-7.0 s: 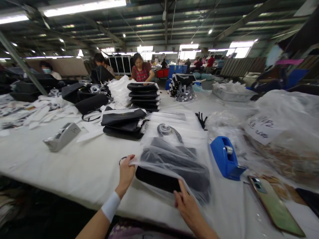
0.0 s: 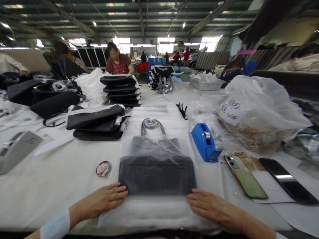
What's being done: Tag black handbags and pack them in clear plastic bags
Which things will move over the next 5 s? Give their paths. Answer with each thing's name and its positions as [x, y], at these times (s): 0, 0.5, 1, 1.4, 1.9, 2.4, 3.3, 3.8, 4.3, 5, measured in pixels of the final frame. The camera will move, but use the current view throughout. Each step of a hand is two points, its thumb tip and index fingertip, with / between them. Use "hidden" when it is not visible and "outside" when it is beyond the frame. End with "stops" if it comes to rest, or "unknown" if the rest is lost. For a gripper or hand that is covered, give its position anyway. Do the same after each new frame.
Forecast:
black handbag: [157, 169] [156, 169] [157, 169] [154, 174] [155, 174] [154, 173] hidden hidden [153, 174] [154, 172]
clear plastic bag: [157, 176] [156, 171] [157, 170] [155, 173] [156, 173] [154, 170] hidden hidden [152, 171] [154, 169]
strip of clear tape: hidden hidden hidden hidden hidden hidden hidden [221, 146] [221, 162] [164, 170]
left hand: [109, 204]/[121, 205] [106, 184]/[107, 194] [107, 181]/[110, 189] [103, 186]/[106, 190] [109, 183]/[112, 184] [108, 186]/[120, 179] unknown
right hand: [205, 212]/[191, 207] [202, 188]/[198, 188] [201, 180]/[199, 188] [196, 175]/[194, 180] [191, 176]/[189, 180] [194, 178]/[190, 178] [235, 147]/[230, 151] [226, 143]/[224, 148] [221, 161]/[221, 169] [170, 174]/[170, 173]

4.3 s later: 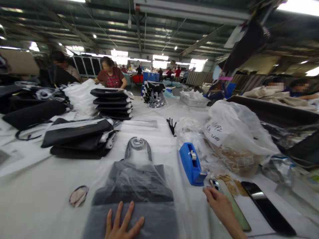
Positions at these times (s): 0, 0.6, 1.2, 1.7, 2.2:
black handbag: [135, 201] [143, 198] [138, 204] [135, 204] [145, 197]
clear plastic bag: [136, 196] [143, 193] [137, 199] [136, 198] [145, 192]
strip of clear tape: [203, 188] [146, 198] hidden hidden hidden
strip of clear tape: hidden hidden hidden [201, 170] [195, 183]
left hand: [135, 231]/[143, 216] outside/[142, 216] [135, 229]/[143, 216] [133, 229]/[144, 218] outside/[141, 216]
right hand: [203, 187]/[203, 195] [152, 203]/[153, 201] [179, 162]/[182, 166] [203, 169]/[202, 173] [191, 185]/[192, 188]

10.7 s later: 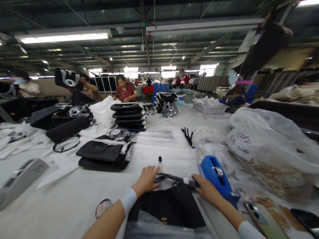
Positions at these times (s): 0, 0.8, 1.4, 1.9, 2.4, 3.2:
black handbag: [167, 214] [165, 207] [163, 209] [162, 214] [163, 216] [162, 213]
left hand: [159, 184]/[160, 167] [158, 193]/[159, 185] [154, 187]/[155, 182] [154, 208]/[152, 210] outside [157, 231]/[155, 235]
right hand: [197, 187]/[190, 176] [160, 169]/[162, 170] [153, 168]/[155, 170] [167, 209]/[157, 205] [169, 216]/[159, 213] [172, 214]/[160, 213]

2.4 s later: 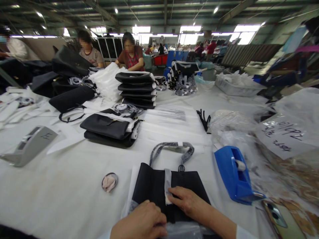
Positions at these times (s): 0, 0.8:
left hand: [165, 234]/[159, 231] [165, 222]/[162, 222]

